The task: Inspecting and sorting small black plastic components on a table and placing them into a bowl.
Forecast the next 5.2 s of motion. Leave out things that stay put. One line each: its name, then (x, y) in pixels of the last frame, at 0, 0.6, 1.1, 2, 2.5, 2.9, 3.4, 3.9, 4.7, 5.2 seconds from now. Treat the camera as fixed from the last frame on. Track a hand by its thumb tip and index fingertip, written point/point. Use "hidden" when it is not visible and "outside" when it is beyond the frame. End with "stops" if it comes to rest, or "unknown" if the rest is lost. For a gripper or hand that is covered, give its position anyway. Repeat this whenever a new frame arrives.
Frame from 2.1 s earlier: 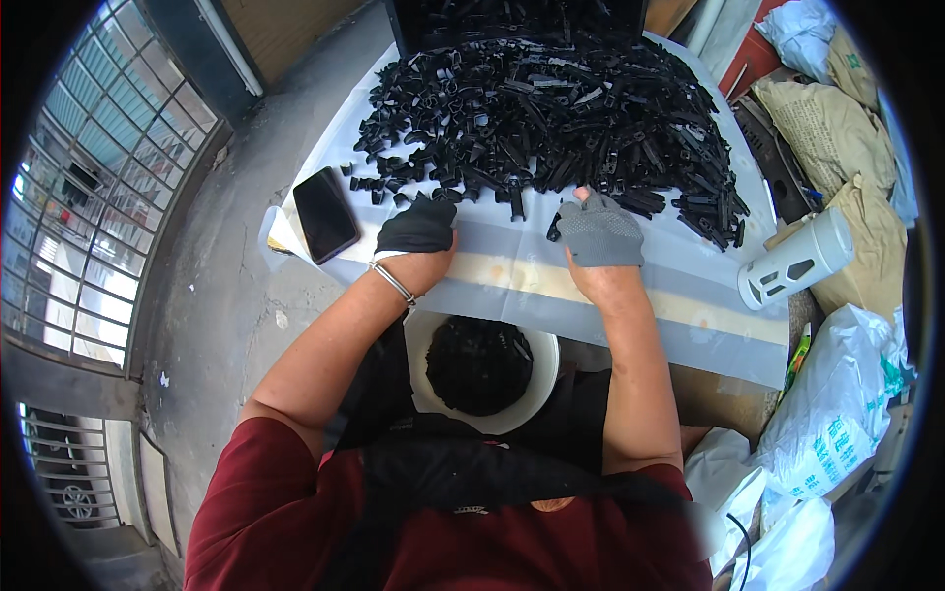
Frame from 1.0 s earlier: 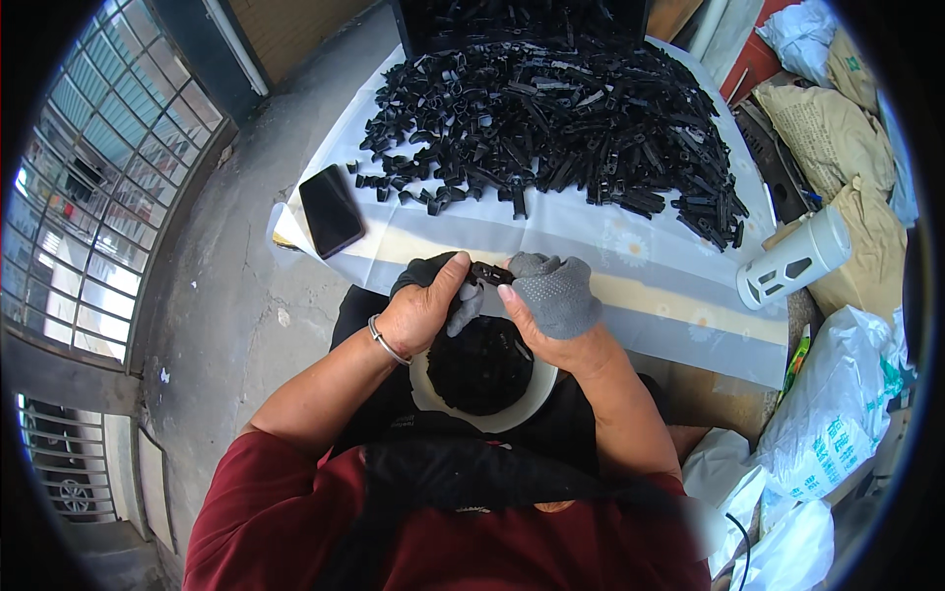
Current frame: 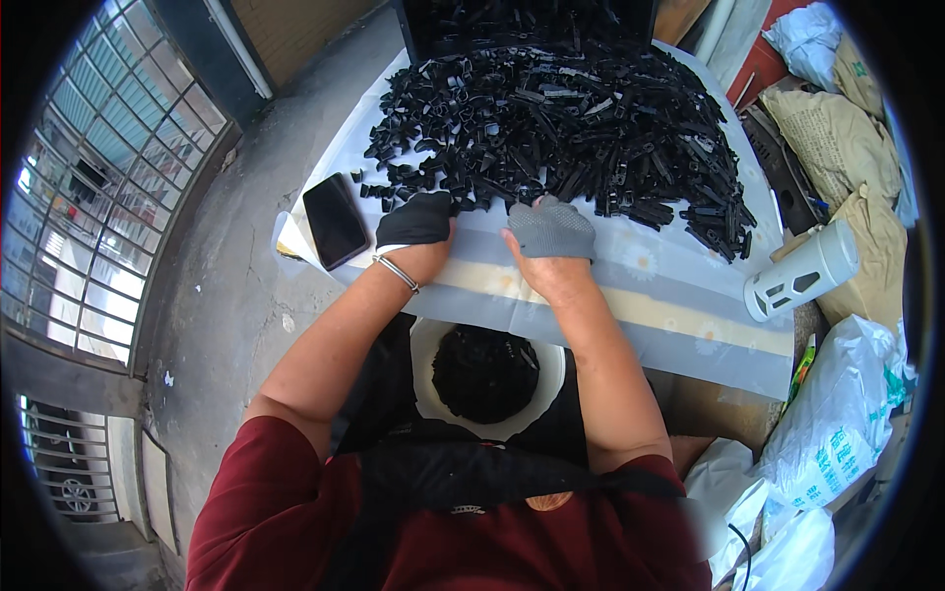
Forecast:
long black plastic piece: hidden hidden hidden (567, 264) (506, 322) (510, 334) (506, 326) (514, 330) (515, 344) (510, 339)
left hand: (455, 221)/(448, 210) (443, 138)/(445, 122) (524, 199)/(530, 183) (497, 219)/(512, 216) (518, 311)/(517, 289) (493, 325)/(495, 326) (472, 296)/(479, 317) (500, 299)/(500, 331) (484, 307)/(496, 338) (494, 310)/(501, 346)
right hand: (517, 227)/(523, 220) (627, 208)/(633, 206) (609, 224)/(617, 209) (568, 278)/(580, 261) (515, 336)/(514, 307) (505, 352)/(502, 322) (518, 347)/(519, 326) (526, 347)/(530, 322) (523, 365)/(532, 347) (517, 356)/(532, 336)

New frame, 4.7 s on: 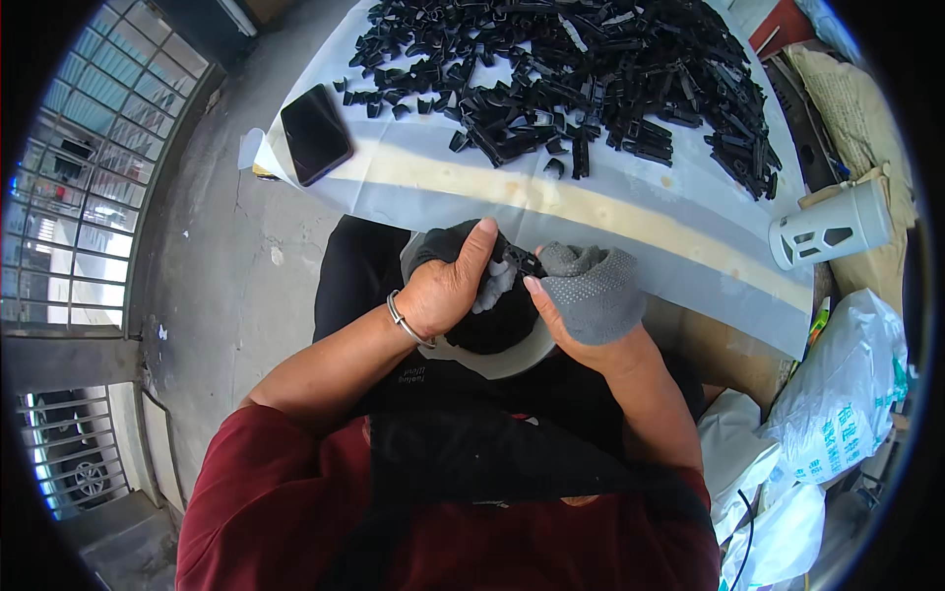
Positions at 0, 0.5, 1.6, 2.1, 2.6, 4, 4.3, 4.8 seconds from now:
long black plastic piece: (580, 157) (580, 157) (580, 157) (580, 157) (580, 157) (580, 157) (563, 178) (532, 214)
left hand: (486, 216)/(499, 254) (497, 220)/(505, 264) (490, 242)/(493, 243) (495, 316)/(496, 304) (457, 322)/(452, 322) (448, 197)/(478, 221) (485, 176)/(488, 209) (483, 178)/(489, 212)
right hand: (531, 287)/(540, 265) (523, 275)/(541, 252) (510, 295)/(510, 259) (594, 311)/(596, 283) (566, 304)/(565, 267) (476, 227)/(490, 217) (583, 171)/(594, 150) (545, 231)/(549, 213)

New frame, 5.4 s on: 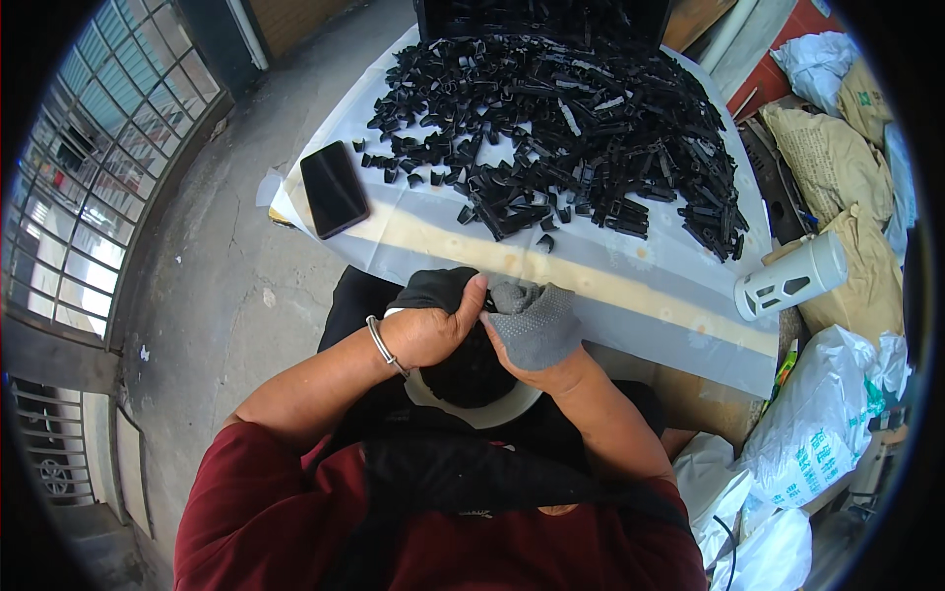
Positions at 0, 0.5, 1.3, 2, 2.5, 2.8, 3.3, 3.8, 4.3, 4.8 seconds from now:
long black plastic piece: hidden (486, 207) (499, 306) (498, 315) hidden hidden hidden hidden hidden hidden
long black plastic piece: hidden hidden hidden hidden (598, 229) (597, 246) (565, 260) (502, 297) (502, 304) hidden
small curved black plastic clip: (545, 242) (545, 242) (545, 242) (545, 242) (522, 263) (509, 274) (487, 293) hidden hidden hidden
left hand: (483, 277)/(475, 292) (462, 216)/(458, 202) (479, 281)/(492, 304) (493, 295)/(483, 310) (534, 250)/(540, 244) (523, 249)/(534, 240) (481, 297)/(483, 290) (492, 283)/(506, 290) (484, 276)/(480, 303) (470, 322)/(439, 314)
right hand: (480, 317)/(489, 295) (504, 227)/(514, 215) (502, 323)/(512, 293) (486, 330)/(499, 315) (611, 244)/(620, 237) (596, 258)/(599, 253) (579, 269)/(588, 260) (497, 315)/(510, 286) (515, 326)/(521, 298) (532, 231)/(536, 229)

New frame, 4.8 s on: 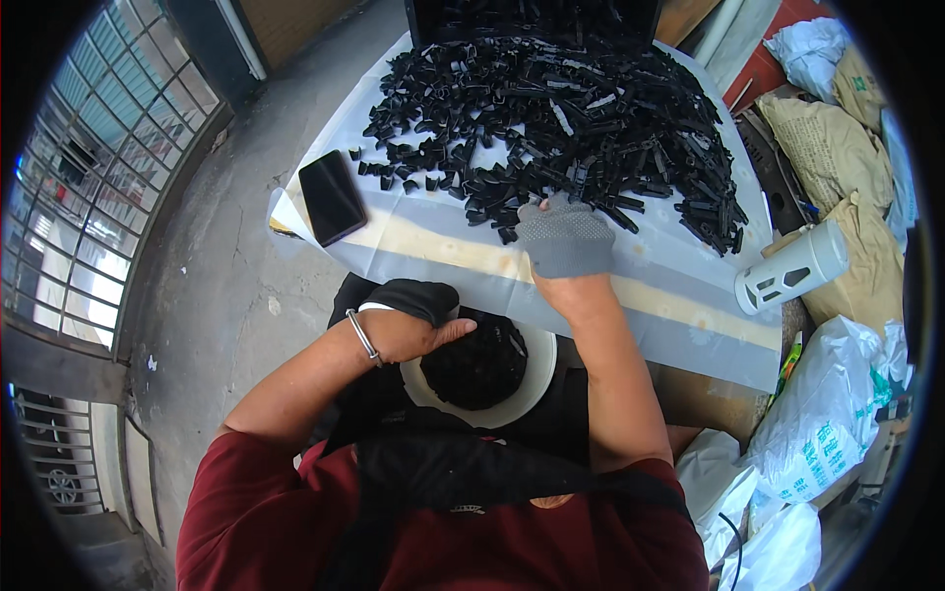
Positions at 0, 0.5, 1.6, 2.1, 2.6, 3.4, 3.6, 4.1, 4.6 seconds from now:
long black plastic piece: hidden (518, 222) hidden (523, 287) (523, 287) hidden hidden hidden hidden
left hand: (468, 324)/(438, 317) (487, 233)/(484, 222) (499, 245)/(492, 230) (513, 280)/(521, 294) (502, 255)/(505, 289) (516, 259)/(506, 239) (535, 238)/(530, 222) (538, 240)/(541, 230) (511, 245)/(513, 226)
right hand: (526, 231)/(531, 229) (555, 227)/(552, 219) (575, 257)/(586, 239) (525, 304)/(532, 283) (531, 303)/(543, 294) (571, 217)/(575, 200) (598, 218)/(597, 204) (603, 238)/(612, 232) (584, 271)/(587, 252)

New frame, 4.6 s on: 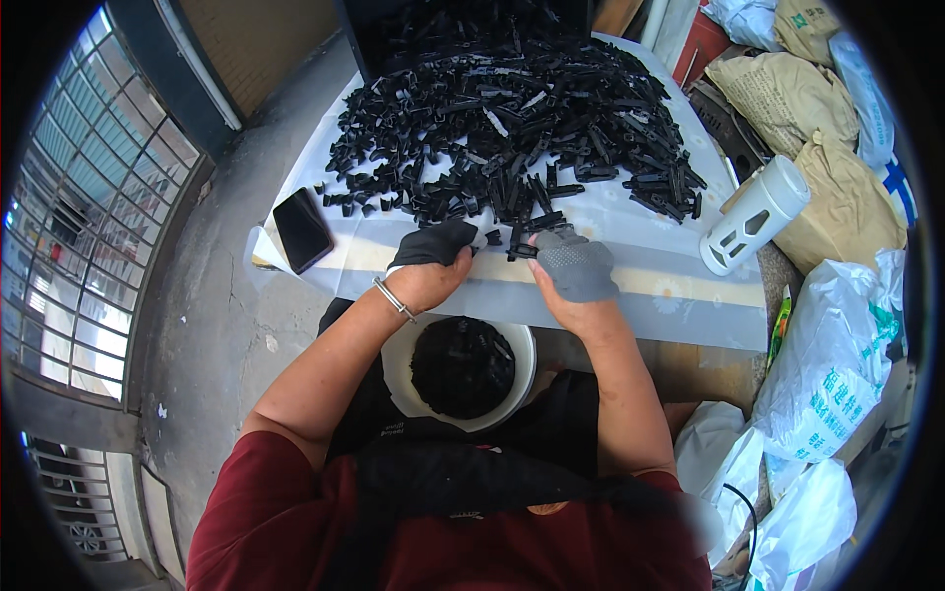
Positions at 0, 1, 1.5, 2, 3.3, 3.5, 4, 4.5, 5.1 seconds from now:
long black plastic piece: (523, 251) (480, 308) (488, 299) hidden hidden hidden hidden hidden hidden
long black plastic piece: (514, 239) (514, 239) (514, 239) (514, 239) (482, 292) (478, 301) hidden hidden hidden
long black plastic piece: hidden (550, 233) (550, 233) (550, 233) (550, 233) (550, 233) (528, 250) (509, 268) (479, 296)
small curved black plastic clip: (493, 236) (493, 236) (493, 236) (493, 236) (465, 286) hidden hidden hidden hidden
left hand: (468, 249)/(468, 232) (477, 307)/(478, 272) (456, 271)/(466, 298) (461, 300)/(443, 309) (455, 268)/(465, 292) (473, 280)/(473, 300) (437, 230)/(423, 217) (424, 244)/(427, 225) (470, 303)/(478, 294)
right hand: (537, 262)/(538, 243) (489, 329)/(487, 302) (499, 313)/(500, 292) (477, 324)/(483, 305) (499, 310)/(502, 287) (484, 309)/(500, 299) (541, 241)/(555, 237) (518, 274)/(529, 263) (478, 317)/(482, 290)

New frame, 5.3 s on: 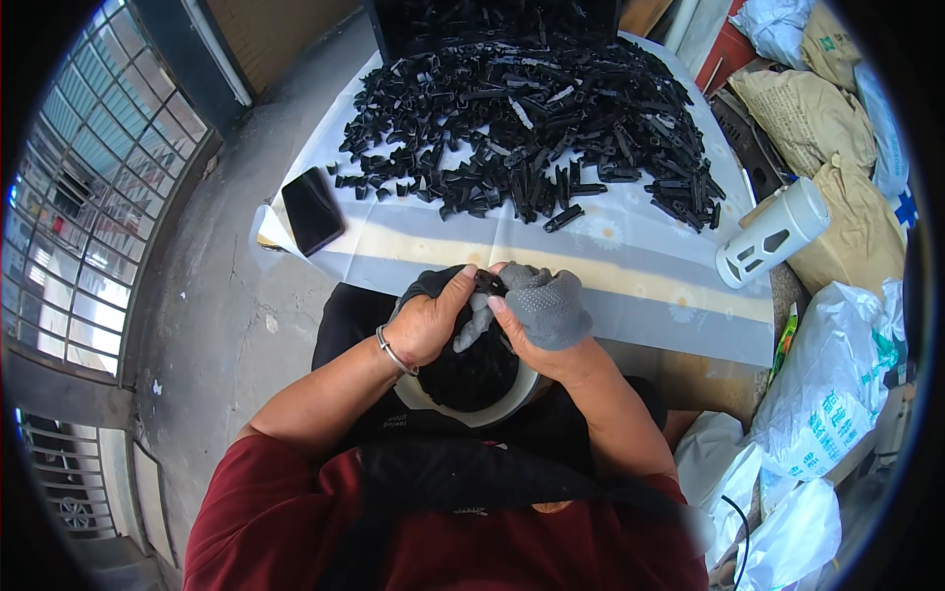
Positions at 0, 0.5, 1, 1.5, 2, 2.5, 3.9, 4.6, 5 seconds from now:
long black plastic piece: (563, 219) (563, 219) (559, 225) (537, 243) (498, 264) (484, 296) hidden hidden hidden
left hand: (475, 268)/(491, 288) (480, 273)/(480, 295) (458, 242)/(443, 223) (436, 216)/(443, 199) (456, 251)/(462, 222) (473, 292)/(479, 284) (441, 299)/(426, 295) (449, 224)/(450, 209) (437, 237)/(433, 206)
right hand: (489, 299)/(500, 281) (499, 307)/(508, 298) (577, 230)/(572, 214) (542, 257)/(548, 240) (500, 281)/(505, 255) (474, 321)/(477, 293) (508, 272)/(513, 250) (549, 227)/(553, 210) (527, 241)/(535, 231)

